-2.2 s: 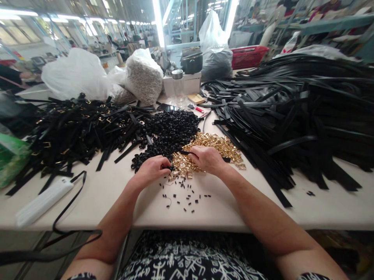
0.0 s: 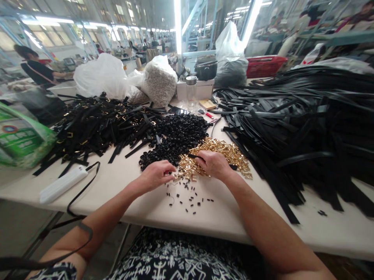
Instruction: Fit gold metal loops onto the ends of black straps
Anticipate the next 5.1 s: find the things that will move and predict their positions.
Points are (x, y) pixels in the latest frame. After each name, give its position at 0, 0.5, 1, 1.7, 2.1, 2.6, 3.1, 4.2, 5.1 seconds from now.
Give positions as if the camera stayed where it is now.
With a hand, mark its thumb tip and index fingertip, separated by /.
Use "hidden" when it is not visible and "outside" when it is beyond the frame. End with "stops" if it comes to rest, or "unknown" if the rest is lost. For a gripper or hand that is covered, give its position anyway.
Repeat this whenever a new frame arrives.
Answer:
short black strap: (200, 158) (198, 160) (200, 157) (196, 153) (196, 155) (196, 154) (191, 159) (196, 163) (196, 163)
gold metal buckle loop: hidden hidden hidden (182, 151) (184, 152) (183, 150) (184, 154) (190, 161) (188, 161)
right hand: (197, 158)/(201, 161) (194, 161)/(199, 163) (196, 158)/(197, 160) (199, 156)/(202, 162) (198, 157)/(200, 163) (198, 157)/(199, 163) (192, 161)/(194, 168) (191, 165)/(192, 169) (193, 164)/(195, 170)

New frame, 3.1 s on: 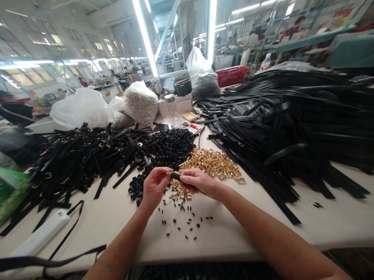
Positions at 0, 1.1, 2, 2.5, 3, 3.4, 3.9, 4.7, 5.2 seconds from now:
short black strap: (179, 177) (185, 180) (185, 180) (178, 177) (177, 176) (177, 175) (177, 180) (181, 167) (179, 153)
gold metal buckle loop: (171, 173) (179, 180) (177, 179) (174, 176) (178, 177) (176, 175) (177, 179) (177, 178) (179, 176)
left hand: (171, 175)/(168, 172) (179, 182)/(177, 178) (176, 178)/(174, 178) (175, 176)/(173, 175) (178, 177)/(173, 178) (173, 176)/(177, 178) (176, 181)/(177, 178) (177, 181)/(177, 183) (182, 179)/(182, 183)
right hand: (179, 179)/(184, 186) (181, 183)/(182, 187) (182, 182)/(186, 187) (182, 180)/(184, 185) (180, 180)/(184, 184) (182, 176)/(186, 182) (181, 178)/(183, 181) (180, 181)/(177, 179) (179, 176)/(174, 177)

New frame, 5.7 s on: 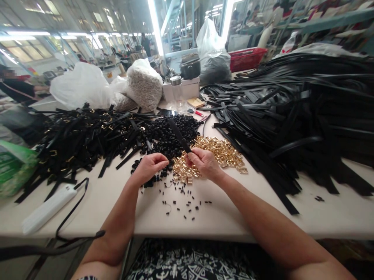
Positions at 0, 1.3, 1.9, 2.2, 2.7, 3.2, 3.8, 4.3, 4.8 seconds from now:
short black strap: (181, 139) (170, 146) (172, 149) (171, 151) (168, 147) (173, 146) (167, 153) (164, 159) (169, 158)
gold metal buckle loop: (191, 156) (181, 162) (182, 164) (182, 164) (184, 163) (184, 160) (184, 160) (185, 162) (189, 159)
small black keeper loop: (168, 163) (176, 159) (177, 161) (178, 162) (180, 160) (181, 158) (179, 158) (178, 162) (181, 158)
left hand: (168, 161)/(166, 163) (174, 161)/(174, 159) (176, 162)/(175, 161) (177, 164)/(178, 162) (180, 165)/(179, 162) (178, 160)/(178, 161) (177, 159)/(176, 155) (173, 161)/(174, 157) (178, 162)/(178, 157)
right hand: (188, 153)/(187, 160) (181, 164)/(185, 171) (181, 165)/(185, 168) (182, 165)/(186, 169) (181, 165)/(177, 166) (182, 160)/(181, 165) (183, 163)/(185, 169) (183, 164)/(184, 169) (186, 161)/(188, 167)

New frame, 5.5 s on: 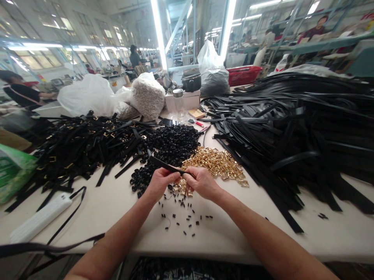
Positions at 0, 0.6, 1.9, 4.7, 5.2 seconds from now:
short black strap: (168, 166) (167, 176) (167, 165) (171, 165) (127, 155)
gold metal buckle loop: (186, 173) (187, 182) (183, 170) (180, 171) hidden
small black keeper loop: (181, 172) (181, 180) (180, 170) (179, 169) hidden
left hand: (180, 174)/(180, 171) (180, 183)/(181, 177) (179, 172)/(179, 167) (178, 171)/(179, 169) (135, 146)/(136, 146)

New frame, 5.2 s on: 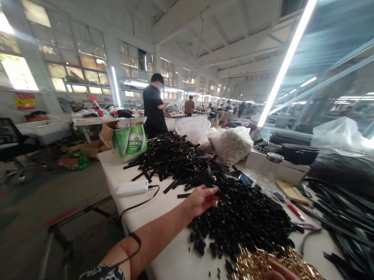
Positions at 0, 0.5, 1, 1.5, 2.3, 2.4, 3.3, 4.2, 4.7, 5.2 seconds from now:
short black strap: (205, 192) (176, 149) hidden hidden hidden hidden hidden hidden hidden hidden
short black strap: hidden hidden outside outside (274, 268) (280, 266) outside outside outside outside
left hand: (216, 190)/(215, 189) (184, 149)/(185, 147) (240, 226)/(240, 219) (261, 269)/(258, 262) (246, 239)/(242, 233) (248, 244)/(244, 237) (262, 265)/(255, 256) outside (263, 265)/(255, 275) (264, 269)/(255, 271)

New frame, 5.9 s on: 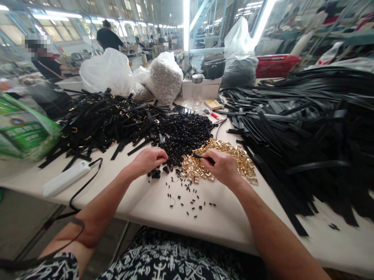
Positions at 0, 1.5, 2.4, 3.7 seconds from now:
short black strap: (205, 157) (197, 161) stops
small black keeper loop: (166, 159) (187, 158) (193, 159) (194, 161)
left hand: (165, 162)/(167, 164) (190, 157)/(190, 156) (193, 159)/(191, 157) (193, 159)/(189, 162)
right hand: (204, 158)/(205, 162) (198, 161)/(198, 165) (197, 162)/(198, 165) (193, 165)/(195, 161)

